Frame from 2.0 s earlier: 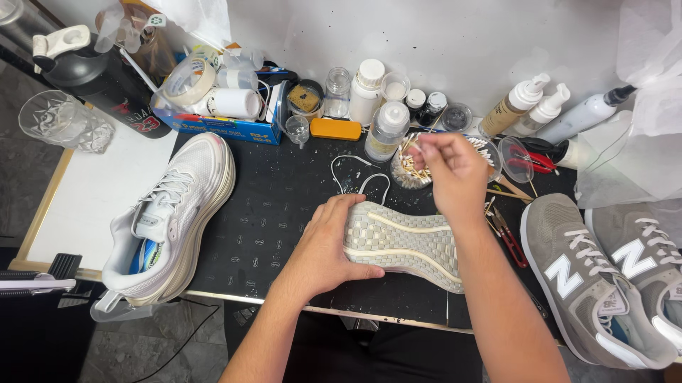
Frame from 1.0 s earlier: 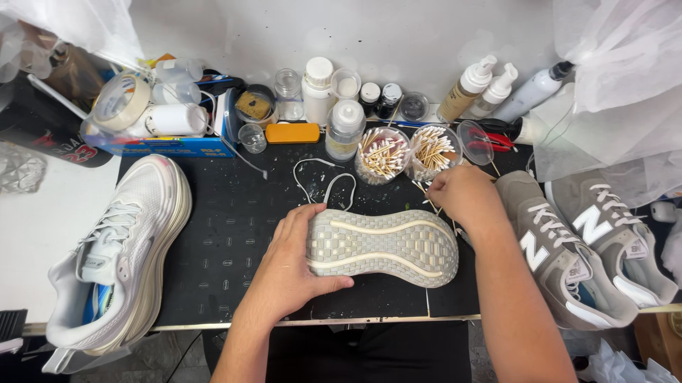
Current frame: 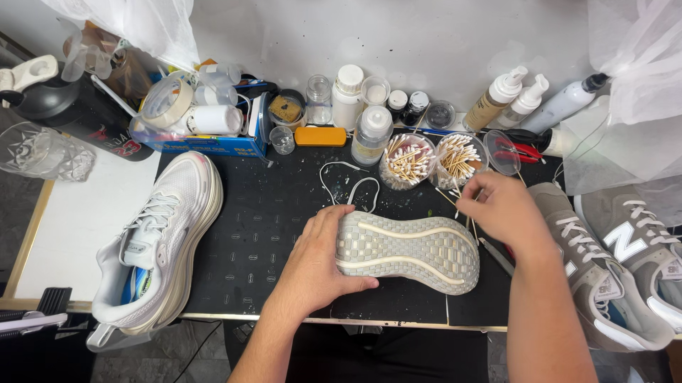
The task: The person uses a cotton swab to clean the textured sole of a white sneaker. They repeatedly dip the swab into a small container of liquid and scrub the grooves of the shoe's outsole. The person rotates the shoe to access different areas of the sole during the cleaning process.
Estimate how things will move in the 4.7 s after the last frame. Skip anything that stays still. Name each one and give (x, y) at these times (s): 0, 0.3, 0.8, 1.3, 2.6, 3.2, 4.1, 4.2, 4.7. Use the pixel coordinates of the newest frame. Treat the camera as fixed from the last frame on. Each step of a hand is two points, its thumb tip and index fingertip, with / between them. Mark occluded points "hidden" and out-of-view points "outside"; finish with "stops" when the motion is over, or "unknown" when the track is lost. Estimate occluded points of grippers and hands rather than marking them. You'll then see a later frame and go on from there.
wooden cotton swab: (459, 206) (420, 108) (467, 171) (421, 117) (376, 246) (371, 247) (374, 241) (374, 242) (376, 247)
right hand: (458, 203)/(464, 199) (417, 123)/(423, 104) (458, 176)/(460, 170) (418, 118)/(422, 118) (365, 251)/(368, 245) (358, 250)/(367, 246) (368, 249)/(368, 242) stops

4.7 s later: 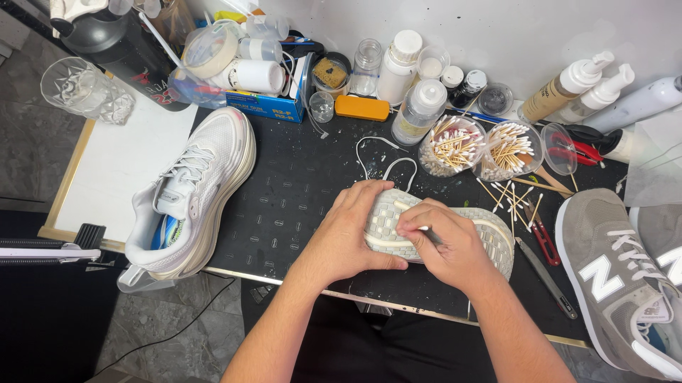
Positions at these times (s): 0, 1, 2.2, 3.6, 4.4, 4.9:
right hand: (405, 231)/(409, 227) (403, 234)/(411, 234) (404, 231)/(413, 230) (410, 232)/(419, 229) (401, 241)/(413, 240) (402, 234)/(416, 238)

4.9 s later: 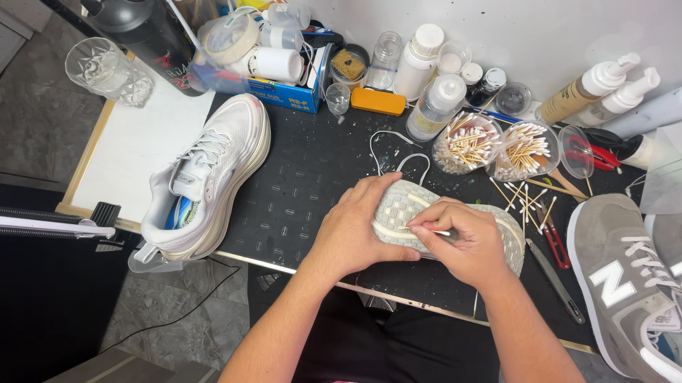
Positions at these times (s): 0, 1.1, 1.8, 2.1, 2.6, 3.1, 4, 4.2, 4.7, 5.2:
white sneaker with grey textured sole: (448, 228) (447, 230) (448, 230) (447, 231) (446, 231) (434, 226) (434, 231) (435, 233) (438, 229) (433, 232)
wooden cotton swab: (430, 231) (426, 232) (428, 236) (427, 236) (423, 237) (504, 158) (469, 146) hidden hidden hidden
wooden cotton swab: hidden hidden hidden hidden hidden hidden hidden hidden (536, 197) (546, 218)
small clear plastic bag with recycling label: (221, 66) (221, 66) (221, 66) (221, 66) (221, 66) (221, 66) (221, 66) (221, 66) (221, 66) (330, 189)
left hand: (417, 262)/(396, 173) (417, 264)/(398, 174) (415, 263)/(398, 175) (417, 263)/(398, 175) (415, 263)/(397, 173) (398, 255)/(371, 176) (402, 262)/(378, 194) (402, 261)/(378, 193) (392, 257)/(374, 188) (340, 215)/(334, 183)
right hand: (413, 229)/(427, 233) (411, 232)/(427, 234) (412, 235)/(430, 238) (412, 233)/(430, 238) (410, 236)/(424, 238) (498, 162)/(502, 161) (459, 150)/(471, 146) (497, 156)/(501, 145) (537, 206)/(539, 194) (547, 210)/(551, 209)

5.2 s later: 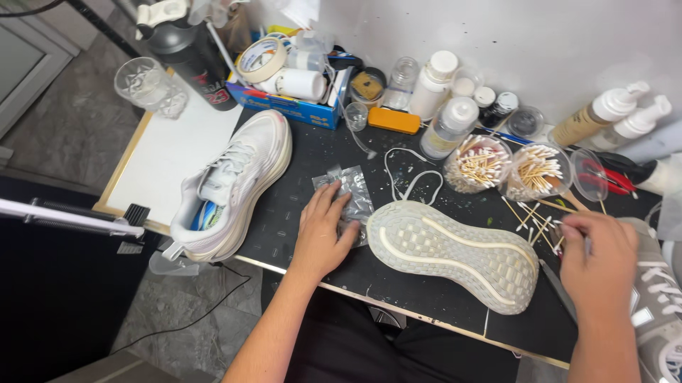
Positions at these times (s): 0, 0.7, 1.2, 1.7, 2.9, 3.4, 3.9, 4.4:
wooden cotton swab: (561, 236) (486, 236) (490, 237) (503, 227) (507, 219) stops
small clear plastic bag with recycling label: (346, 197) (315, 69) (318, 57) (322, 51) (324, 79) stops
thin white cord: (352, 133) (352, 133) (352, 133) (352, 133) (379, 66) (378, 67) (376, 64) (372, 72)
left hand: (355, 223)/(350, 192) (323, 99)/(319, 92) (340, 100)/(328, 97) (331, 89)/(327, 69) (473, 113)/(475, 91) (477, 111)/(460, 95) (471, 116)/(459, 96) (473, 116)/(471, 94)
right hand: (563, 228)/(566, 228) (486, 238)/(495, 228) (489, 238)/(496, 230) (512, 230)/(514, 222) (518, 222)/(520, 217) stops

